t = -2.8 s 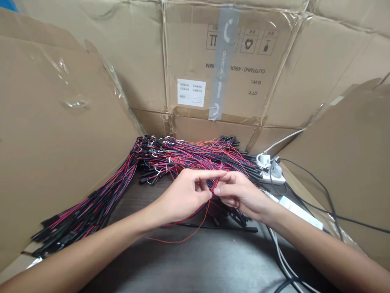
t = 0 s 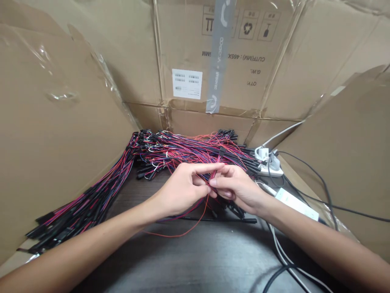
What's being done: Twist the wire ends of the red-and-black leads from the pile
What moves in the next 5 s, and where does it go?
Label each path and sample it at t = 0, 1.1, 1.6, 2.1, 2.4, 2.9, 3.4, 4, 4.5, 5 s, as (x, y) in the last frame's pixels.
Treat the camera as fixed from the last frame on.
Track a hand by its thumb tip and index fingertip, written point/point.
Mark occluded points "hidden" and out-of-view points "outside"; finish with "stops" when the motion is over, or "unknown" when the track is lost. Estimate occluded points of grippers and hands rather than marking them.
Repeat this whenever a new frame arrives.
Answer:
left hand: (209, 189)/(223, 166) (212, 193)/(227, 165) (216, 197)/(228, 163) (213, 193)/(221, 158) (215, 196)/(223, 160) (216, 194)/(229, 163) (219, 194)/(228, 161) (222, 197)/(228, 159) (219, 194)/(231, 168) (211, 186)/(225, 169)
right hand: (208, 183)/(213, 185) (210, 183)/(219, 187) (210, 181)/(223, 185) (210, 178)/(220, 184) (212, 173)/(221, 181) (213, 174)/(215, 177) (213, 173)/(219, 180) (214, 176)/(216, 181) (214, 177)/(211, 178) (214, 176)/(214, 179)

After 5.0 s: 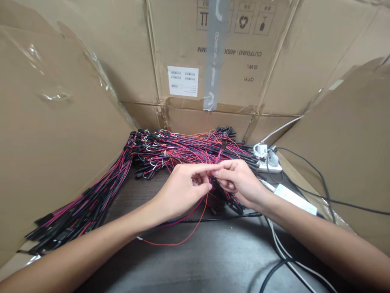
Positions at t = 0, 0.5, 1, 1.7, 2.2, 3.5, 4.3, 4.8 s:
red, blue and orange wire harness with black connector: (210, 184) (206, 191) (202, 198) (201, 199) (200, 196) (201, 199) (201, 195) (201, 196)
left hand: (209, 184)/(223, 167) (210, 187)/(224, 169) (213, 189)/(220, 184) (213, 189)/(224, 181) (215, 186)/(220, 184) (213, 193)/(221, 189) (213, 186)/(213, 185) (213, 187)/(215, 187)
right hand: (211, 174)/(212, 177) (213, 171)/(218, 176) (214, 168)/(227, 177) (215, 168)/(223, 175) (215, 163)/(223, 173) (212, 168)/(218, 177) (209, 171)/(217, 173) (212, 173)/(224, 173)

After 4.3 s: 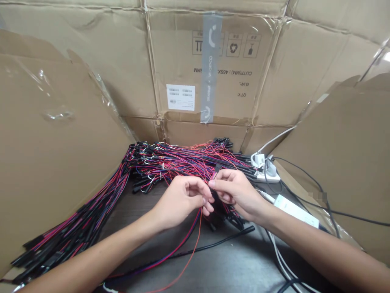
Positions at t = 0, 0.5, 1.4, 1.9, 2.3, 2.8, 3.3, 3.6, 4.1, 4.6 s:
red, blue and orange wire harness with black connector: (200, 211) (199, 212) (201, 212) (201, 210) (201, 210) (201, 213) (203, 216) (204, 219) stops
left hand: (212, 201)/(212, 200) (211, 202)/(213, 202) (215, 201)/(218, 197) (216, 200)/(211, 183) (215, 200)/(209, 189) (214, 204)/(220, 204) (217, 209)/(222, 207) (219, 211)/(224, 208) (217, 211)/(225, 204) (217, 214)/(226, 199)
right hand: (207, 185)/(215, 187) (210, 188)/(222, 186) (214, 184)/(222, 186) (214, 182)/(222, 186) (215, 181)/(223, 185) (214, 177)/(226, 183) (215, 174)/(219, 178) (217, 172)/(221, 176) stops

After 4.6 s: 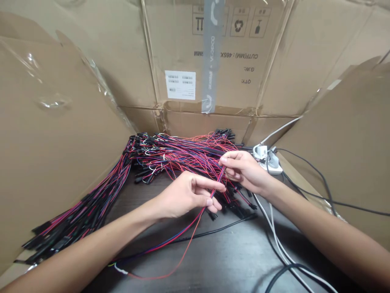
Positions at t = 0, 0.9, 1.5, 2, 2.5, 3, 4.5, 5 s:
red, blue and orange wire harness with black connector: (202, 210) (201, 207) (199, 207) (200, 206) (200, 204) stops
left hand: (218, 203)/(227, 190) (216, 199)/(222, 197) (214, 201)/(220, 205) (215, 201)/(220, 205) (213, 199)/(218, 202) (215, 197)/(211, 187) (216, 186)/(212, 189) (213, 191)/(212, 190)
right hand: (219, 161)/(225, 166) (215, 175)/(221, 177) (216, 180)/(217, 177) (215, 178)/(219, 176) (216, 177)/(219, 175) (214, 175)/(217, 174) (207, 185)/(214, 183) (206, 185)/(213, 184)

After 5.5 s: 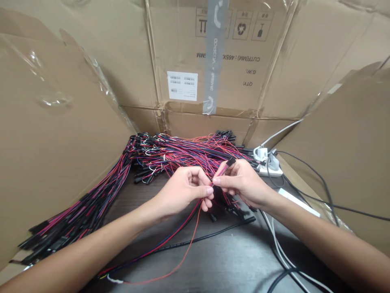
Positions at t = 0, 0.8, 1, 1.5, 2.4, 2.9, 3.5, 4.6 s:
left hand: (222, 191)/(209, 190) (217, 188)/(214, 194) (213, 186)/(212, 190) (214, 188)/(215, 189) (214, 203)/(223, 195) (213, 197)/(222, 192) (214, 193)/(222, 194) (213, 192)/(221, 194)
right hand: (210, 184)/(216, 183) (217, 168)/(223, 175) (217, 169)/(220, 171) (219, 164)/(222, 167) (218, 165)/(220, 167) (221, 164)/(223, 164) (218, 165)/(222, 168) (217, 182)/(217, 179)

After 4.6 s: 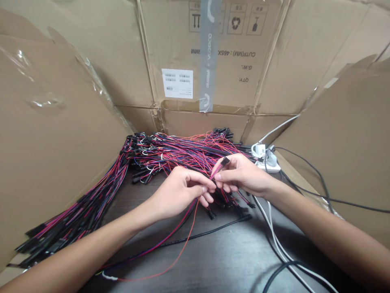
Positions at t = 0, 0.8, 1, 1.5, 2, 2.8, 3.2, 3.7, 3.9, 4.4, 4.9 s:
red, blue and orange wire harness with black connector: (194, 202) (194, 205) (195, 206) (197, 210) (203, 218) (204, 222) (202, 220) stops
small piece of black tape: hidden hidden hidden hidden hidden hidden hidden (216, 216) (215, 212) (213, 205) (221, 196)
left hand: (211, 190)/(218, 192) (211, 195)/(222, 188) (211, 198)/(223, 187) (211, 206)/(225, 190) (217, 214)/(227, 200) (217, 218)/(229, 203) (216, 216)/(227, 202) (215, 216)/(226, 202) (214, 216)/(226, 201) (214, 213)/(227, 201) (215, 212)/(227, 199)
right hand: (214, 180)/(214, 177) (213, 175)/(216, 175) (214, 172)/(217, 173) (216, 150)/(215, 158) (239, 175)/(237, 179) outside outside (215, 240)/(212, 244) (222, 216)/(218, 221) (221, 213)/(214, 215) (226, 205)/(219, 197)

